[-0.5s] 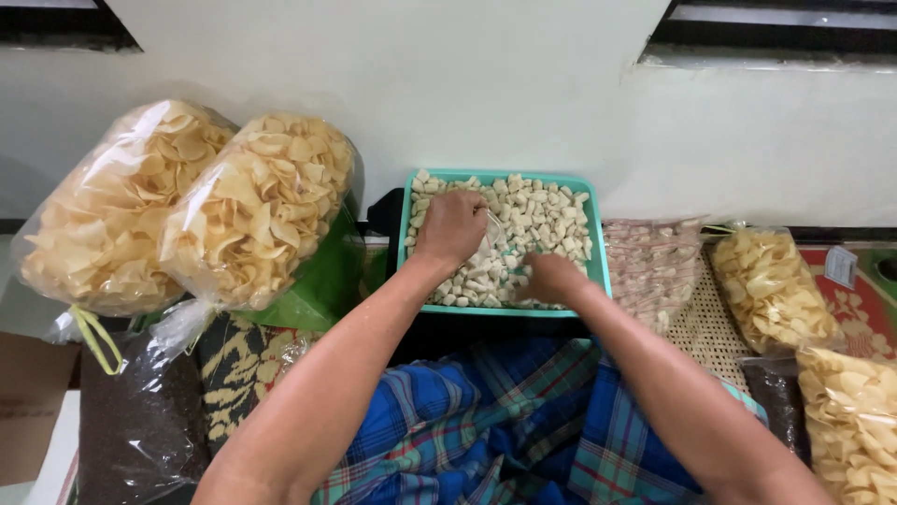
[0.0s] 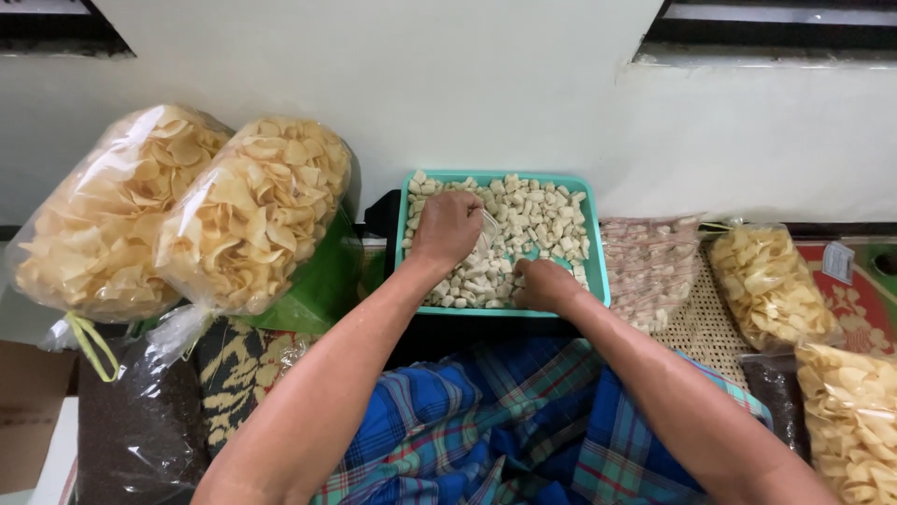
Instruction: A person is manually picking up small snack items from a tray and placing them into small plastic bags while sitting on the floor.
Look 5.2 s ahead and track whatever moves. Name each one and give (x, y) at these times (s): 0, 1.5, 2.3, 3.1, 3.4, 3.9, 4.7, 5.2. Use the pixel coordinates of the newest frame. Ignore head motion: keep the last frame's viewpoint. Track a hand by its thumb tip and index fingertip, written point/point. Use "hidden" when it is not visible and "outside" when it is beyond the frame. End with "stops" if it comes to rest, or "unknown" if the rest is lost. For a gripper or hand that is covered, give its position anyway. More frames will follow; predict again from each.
small clear plastic bag: (486, 240) (502, 239) (506, 241) (510, 243) (509, 245) (504, 249) (497, 247) (511, 224)
left hand: (477, 207)/(482, 203) (487, 217)/(482, 241) (492, 220)/(488, 241) (496, 224)/(493, 246) (490, 221)/(492, 243) (491, 221)/(492, 245) (491, 219)/(502, 229) (519, 248)/(507, 235)
right hand: (517, 298)/(519, 277) (516, 235)/(519, 212) (517, 239)/(521, 222) (526, 220)/(519, 212) (534, 240)/(516, 226) (511, 241)/(512, 234) (503, 256)/(505, 241) (545, 222)/(530, 216)

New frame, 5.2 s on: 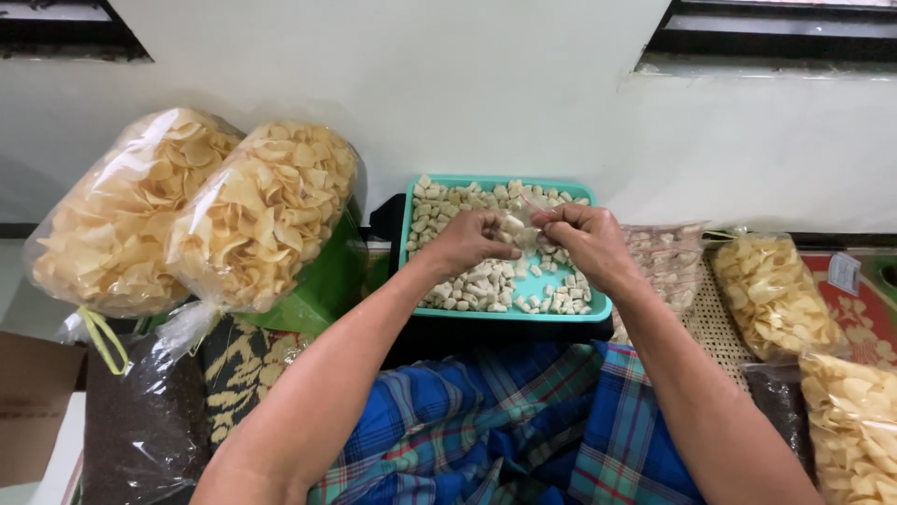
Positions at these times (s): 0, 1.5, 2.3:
small clear plastic bag: (517, 230) (517, 239) (594, 238)
left hand: (525, 254)/(513, 241) (517, 209)/(523, 217) (491, 182)/(496, 171)
right hand: (551, 228)/(536, 223) (526, 229)/(526, 227) (639, 233)/(637, 232)

